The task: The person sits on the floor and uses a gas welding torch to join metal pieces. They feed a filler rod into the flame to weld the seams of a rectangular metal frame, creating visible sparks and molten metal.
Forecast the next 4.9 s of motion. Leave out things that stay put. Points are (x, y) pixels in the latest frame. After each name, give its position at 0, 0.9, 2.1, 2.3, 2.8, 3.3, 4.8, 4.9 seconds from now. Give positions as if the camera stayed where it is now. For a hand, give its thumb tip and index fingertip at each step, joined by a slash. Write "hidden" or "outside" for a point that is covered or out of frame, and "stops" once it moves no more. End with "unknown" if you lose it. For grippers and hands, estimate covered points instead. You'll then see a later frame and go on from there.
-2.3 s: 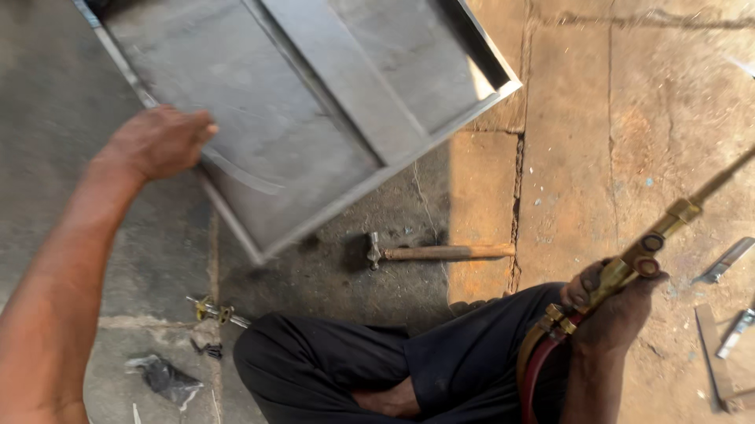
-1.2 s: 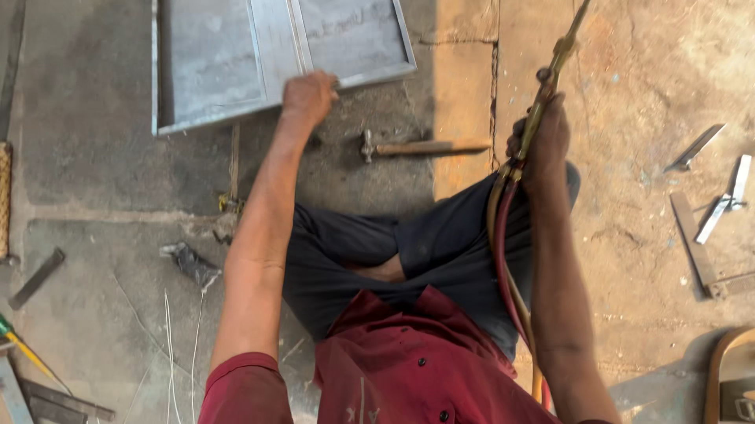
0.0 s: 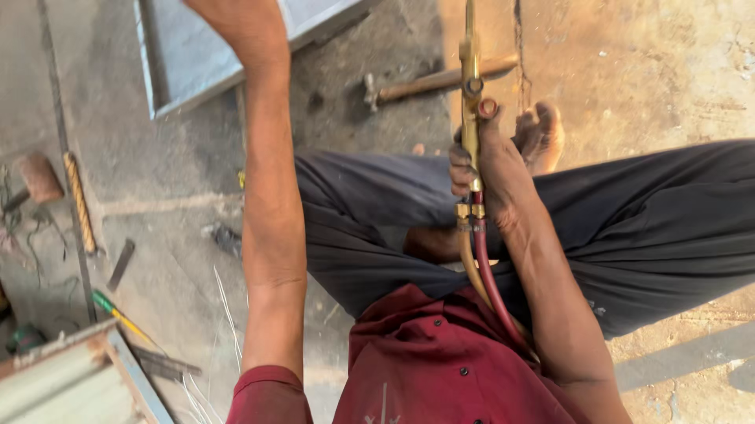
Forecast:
brass gas welding torch: (472, 100) (458, 140) (456, 141) (455, 140) (458, 140) (458, 141) (466, 148) (466, 148)
right hand: (497, 106)/(464, 147) (476, 148)/(457, 178) (481, 151)/(459, 184) (479, 149)/(459, 182) (482, 148)/(461, 180) (483, 151)/(461, 182) (487, 155)/(466, 189) (488, 154)/(467, 189)

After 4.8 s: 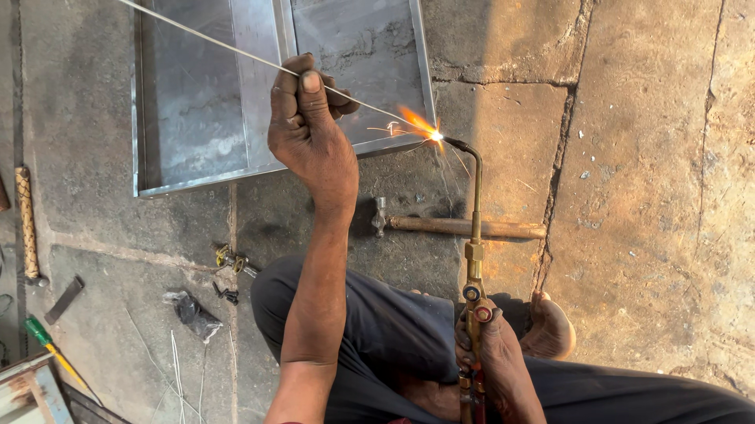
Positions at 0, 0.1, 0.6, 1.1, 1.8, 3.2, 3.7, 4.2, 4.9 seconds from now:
brass gas welding torch: (474, 286) (474, 286) (477, 286) (477, 287) (480, 287) (485, 288) (483, 289) (483, 290) (495, 300)
thin metal filler rod: (283, 69) (283, 70) (288, 68) (301, 67) (303, 72) (306, 74) (306, 75) (308, 75) (326, 101)
left hand: (313, 84)/(316, 62) (313, 83)/(316, 61) (315, 81)/(318, 58) (323, 81)/(323, 57) (324, 86)/(316, 60) (327, 86)/(322, 60) (326, 83)/(321, 59) (326, 86)/(322, 62) (317, 99)/(311, 71)
right hand: (495, 306)/(465, 320) (495, 305)/(466, 320) (497, 306)/(468, 322) (498, 306)/(469, 325) (501, 309)/(469, 325) (505, 309)/(474, 325) (501, 310)/(473, 325) (501, 310)/(473, 328) (520, 320)/(491, 327)

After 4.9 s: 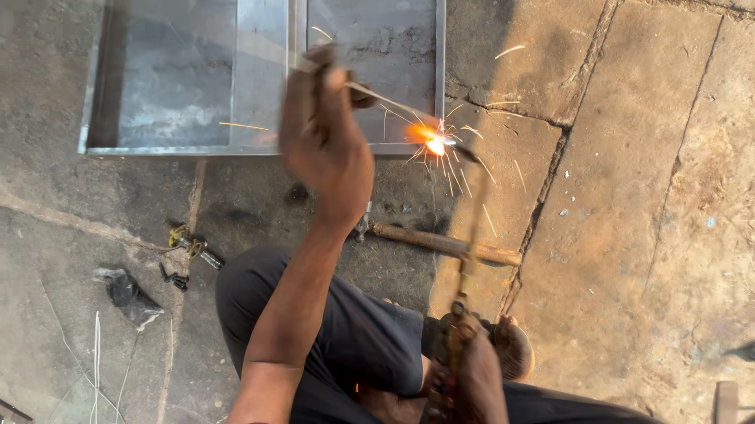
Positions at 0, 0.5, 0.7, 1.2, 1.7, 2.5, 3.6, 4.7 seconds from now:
brass gas welding torch: (460, 300) (573, 272) (525, 298) (531, 292) (522, 292) stops
thin metal filler rod: (342, 82) (380, 270) (409, 281) (412, 287) stops
left hand: (333, 78)/(331, 47) (392, 270)/(380, 279) (415, 278)/(405, 292) (423, 274)/(413, 292) (422, 273)/(414, 288) (422, 272)/(414, 287) (424, 270)/(417, 283) (422, 270)/(416, 281)
right hand: (483, 320)/(453, 326) (580, 280)/(559, 305) (546, 317)/(527, 332) (559, 315)/(528, 337) (549, 314)/(517, 334) (551, 316)/(518, 335) (552, 320)/(517, 327) (545, 318)/(515, 331)

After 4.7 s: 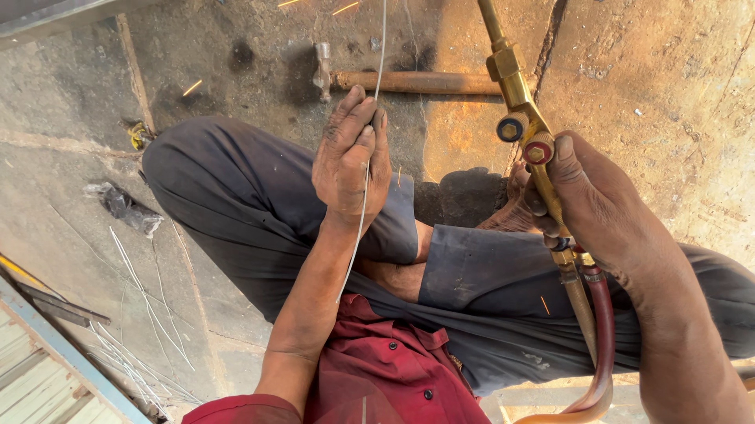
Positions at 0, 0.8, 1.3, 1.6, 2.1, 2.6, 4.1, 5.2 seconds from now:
rectangular sheet-metal frame: (53, 14) (53, 14) (53, 14) (53, 14) (53, 14) (53, 14) outside outside
brass gas welding torch: (523, 118) (524, 116) (525, 113) (534, 114) (587, 84) (587, 75) (550, 53) (676, 38)
thin metal filler rod: (372, 144) (370, 142) (370, 144) (372, 141) (383, 126) (383, 123) (389, 79) (213, 15)
left hand: (389, 119)/(377, 132) (388, 119)/(376, 133) (389, 118)/(377, 133) (392, 118)/(378, 131) (397, 117)/(378, 134) (393, 118)/(376, 131) outside (263, 16)/(261, 0)
right hand: (560, 138)/(526, 173) (563, 139)/(524, 173) (560, 133)/(523, 170) (577, 140)/(542, 176) (608, 104)/(581, 132) (609, 101)/(586, 132) (566, 78)/(545, 125) (718, 39)/(626, 83)

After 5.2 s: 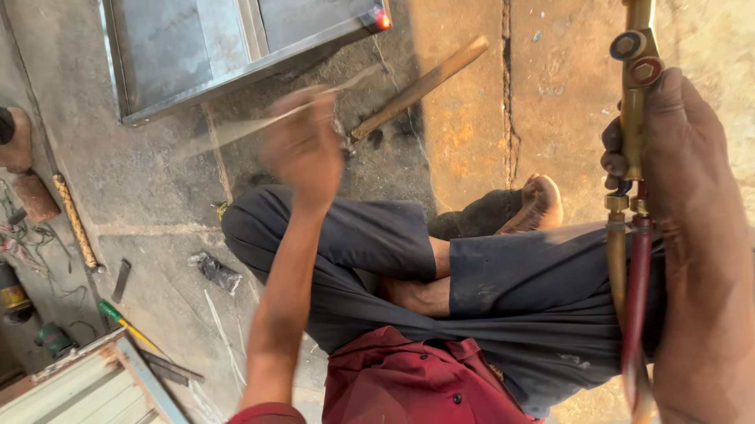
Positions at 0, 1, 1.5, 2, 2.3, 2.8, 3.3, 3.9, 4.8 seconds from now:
brass gas welding torch: (638, 71) (550, 143) (538, 144) (534, 144) (532, 146) (533, 151) (533, 151) (528, 152) (525, 153)
thin metal filler rod: (289, 114) (389, 159) (388, 160) (387, 157) (386, 155) stops
left hand: (321, 107)/(319, 99) (406, 172)/(391, 180) (403, 174)/(391, 181) (402, 172)/(387, 179) (400, 172)/(385, 178) (398, 171)/(384, 177) (396, 171)/(384, 175) (394, 166)/(382, 172) (393, 166)/(381, 170)
right hand: (659, 70)/(617, 110) (573, 159)/(560, 191) (563, 164)/(550, 190) (558, 161)/(544, 190) (559, 163)/(544, 188) (559, 171)/(549, 198) (556, 170)/(545, 195) (550, 168)/(543, 200) (547, 175)/(559, 208)

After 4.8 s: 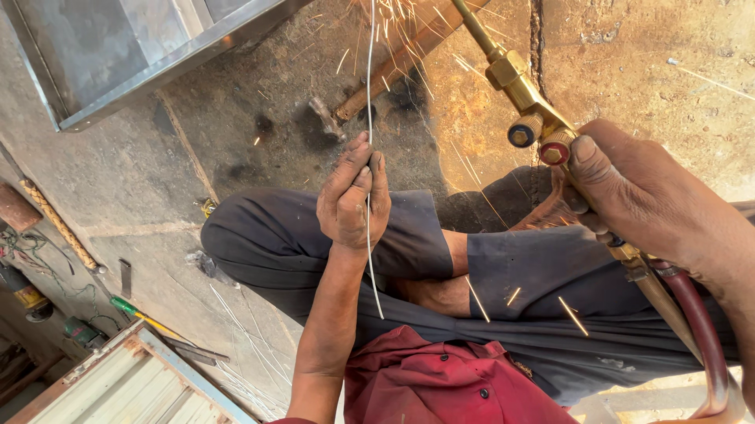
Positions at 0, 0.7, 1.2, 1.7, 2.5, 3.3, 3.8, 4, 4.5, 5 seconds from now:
brass gas welding torch: (538, 121) (535, 131) (527, 126) (526, 129) (530, 123) (527, 126) (540, 122) (674, 44) (484, 162) (487, 151)
thin metal filler rod: (370, 151) (374, 167) (373, 165) (373, 169) (374, 167) (375, 168) (383, 176) (403, 194) (420, 146) (442, 149)
left hand: (383, 159)/(371, 170) (389, 161)/(374, 174) (389, 161)/(375, 182) (389, 162)/(375, 180) (392, 161)/(376, 178) (391, 160)/(376, 180) (401, 169)/(382, 188) (416, 181)/(411, 180) (444, 169)/(446, 151) (448, 157)/(459, 134)
right hand: (572, 148)/(583, 180) (561, 150)/(553, 178) (547, 143)/(550, 182) (547, 148)/(557, 181) (553, 145)/(558, 181) (550, 146)/(566, 184) (566, 144)/(579, 181) (741, 58)/(656, 107) (497, 193)/(489, 213) (508, 187)/(498, 201)

